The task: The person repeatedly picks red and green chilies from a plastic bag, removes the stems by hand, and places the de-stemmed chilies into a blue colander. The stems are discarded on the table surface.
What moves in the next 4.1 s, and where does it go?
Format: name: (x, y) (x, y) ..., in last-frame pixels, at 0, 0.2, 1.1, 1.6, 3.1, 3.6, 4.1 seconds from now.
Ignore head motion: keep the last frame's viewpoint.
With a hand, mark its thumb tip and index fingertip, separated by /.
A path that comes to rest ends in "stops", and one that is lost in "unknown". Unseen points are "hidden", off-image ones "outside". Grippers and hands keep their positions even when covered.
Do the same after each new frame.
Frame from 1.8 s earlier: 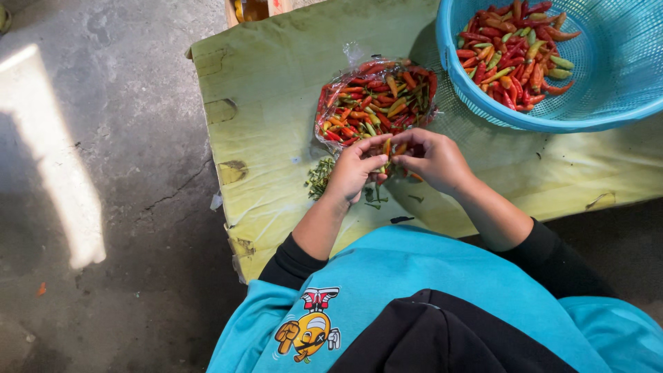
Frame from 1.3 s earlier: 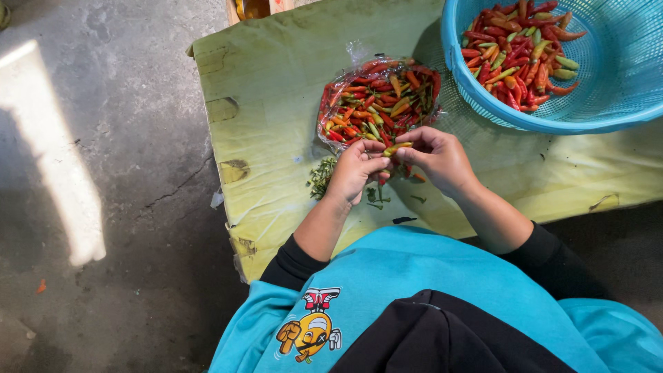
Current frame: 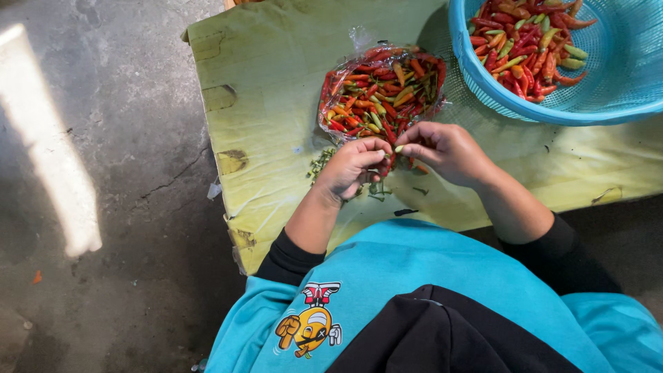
bunch of yellow and orange chilies: (402, 151) (539, 39) hidden hidden hidden hidden hidden
bunch of red chilies: hidden hidden (398, 142) (399, 147) (412, 151) (415, 160) (583, 21)
left hand: (380, 153)/(387, 152) (370, 149)/(378, 138) (382, 157)/(380, 143) (389, 147)/(390, 140) (396, 167)/(399, 166) (392, 165)/(394, 160) (329, 168)/(333, 153)
right hand: (406, 146)/(403, 140) (515, 47)/(516, 34) (403, 163)/(409, 149) (414, 154)/(410, 148) (405, 156)/(400, 151) (421, 133)/(408, 145) (546, 34)/(581, 5)

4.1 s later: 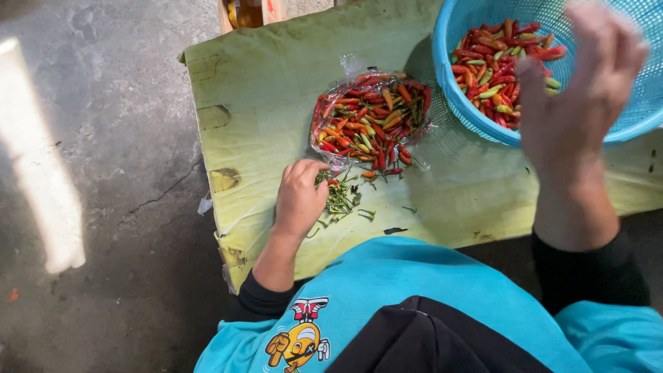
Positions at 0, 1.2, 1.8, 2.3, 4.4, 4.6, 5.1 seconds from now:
left hand: (323, 182)/(327, 167) (388, 164)/(389, 160) (388, 168)/(389, 168) (385, 166)/(387, 169) (317, 182)/(318, 168) (329, 181)/(327, 169) (362, 178)/(359, 159)
right hand: (520, 64)/(548, 40) (405, 161)/(397, 154) (404, 161)/(399, 150) (414, 161)/(408, 153) unknown

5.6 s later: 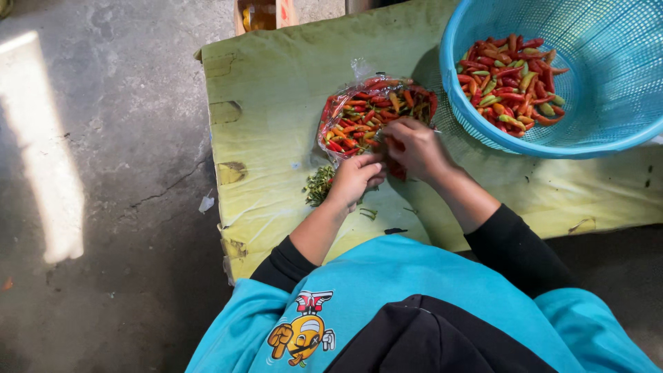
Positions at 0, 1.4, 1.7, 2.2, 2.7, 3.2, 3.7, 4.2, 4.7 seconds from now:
bunch of pale green and red chilies: hidden (392, 144) (392, 147) (397, 148) (402, 157) (407, 148) (416, 157) (392, 161) (408, 154)
left hand: (379, 164)/(383, 155) (388, 158)/(390, 150) (388, 158)/(390, 156) (386, 158)/(387, 160) (391, 161)/(393, 165) (387, 152)/(392, 153) (384, 149)/(390, 152) (388, 142)/(397, 145) (386, 147)/(392, 148)
right hand: (392, 148)/(386, 131) (396, 155)/(393, 134) (397, 152)/(395, 133) (396, 155)/(394, 144) (411, 149)/(401, 149) (424, 138)/(411, 142) (402, 159)/(405, 153) (383, 169)/(381, 166) (414, 159)/(410, 143)

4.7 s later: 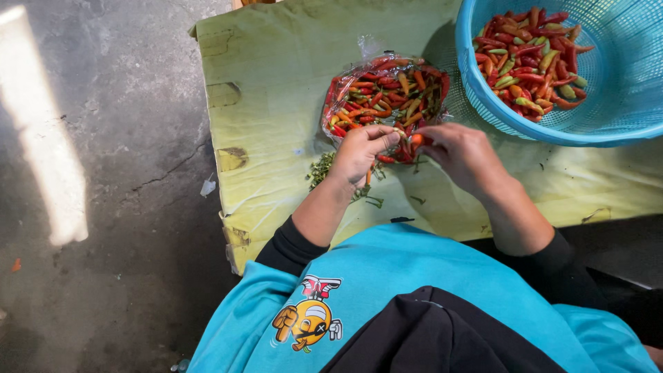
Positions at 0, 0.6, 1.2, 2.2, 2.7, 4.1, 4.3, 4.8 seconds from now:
bunch of red chilies: hidden (410, 158) (419, 145) (415, 145) (411, 148) (413, 159) (410, 151) (401, 151)
left hand: (394, 133)/(400, 134) (327, 166)/(330, 161) (389, 156)/(393, 148) (402, 164)/(403, 161) (399, 160)/(399, 157) (367, 161)/(363, 158) (370, 159)/(367, 154) (384, 166)/(384, 160)
right hand: (424, 146)/(420, 129) (412, 167)/(407, 149) (416, 151)/(419, 140) (415, 154)/(412, 144) (410, 154)/(410, 144) (401, 167)/(403, 158) (400, 157)/(405, 152) (400, 150)/(400, 148)

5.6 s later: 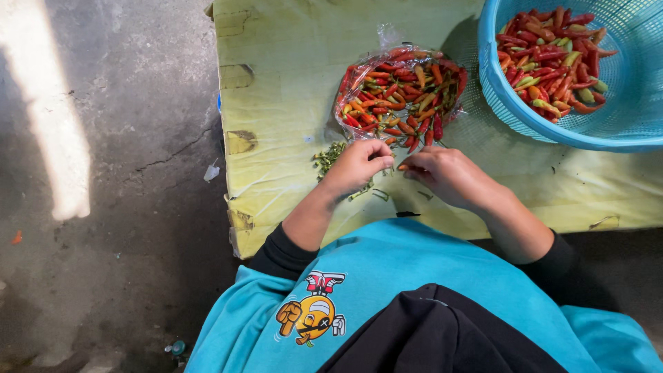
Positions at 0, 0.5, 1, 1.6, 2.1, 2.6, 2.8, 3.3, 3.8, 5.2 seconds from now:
left hand: (390, 159)/(388, 158) (391, 155)/(384, 145) (379, 154)/(377, 148) (391, 144)/(386, 140) (405, 147)/(399, 135) (399, 140)/(398, 131) (400, 142)/(401, 135) (403, 146)/(406, 141) (409, 152)/(409, 148) (406, 154)/(422, 109)
right hand: (410, 175)/(407, 164) (440, 107)/(438, 94) (400, 143)/(400, 126) (410, 137)/(413, 127) (412, 130)/(412, 126) (407, 145)/(408, 135) (412, 143)/(413, 134) (415, 141)/(417, 136) (429, 132)/(419, 136) (405, 150)/(407, 148)

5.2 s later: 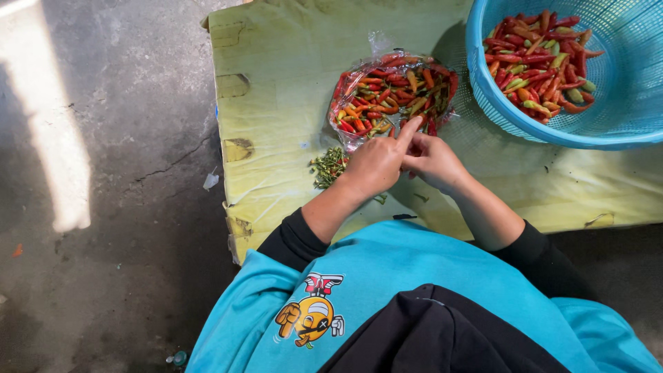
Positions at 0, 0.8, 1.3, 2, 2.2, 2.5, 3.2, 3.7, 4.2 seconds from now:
bunch of orange chilies: hidden (412, 139) (510, 88) hidden hidden hidden hidden hidden hidden
bunch of red chilies: hidden hidden hidden (420, 145) (411, 146) (417, 147) (408, 145) (407, 143) (406, 140)
small red chili: hidden hidden (389, 134) (396, 137) (391, 151) (393, 158) (397, 174) (387, 216) (387, 216)
left hand: (399, 158)/(413, 113) (398, 149)/(401, 144) (372, 151)/(378, 144) (398, 162)/(398, 155) (393, 156)/(391, 146) (395, 149)/(391, 143) (396, 144)/(398, 145) (399, 139)/(395, 140) (393, 136)/(389, 137)
right hand: (398, 154)/(400, 152) (415, 139)/(410, 138) (511, 81)/(503, 74) (414, 151)/(424, 138) (410, 155)/(415, 146) (410, 154)/(421, 141) (411, 157)/(414, 146) (405, 155)/(410, 146) (407, 150)/(414, 145)

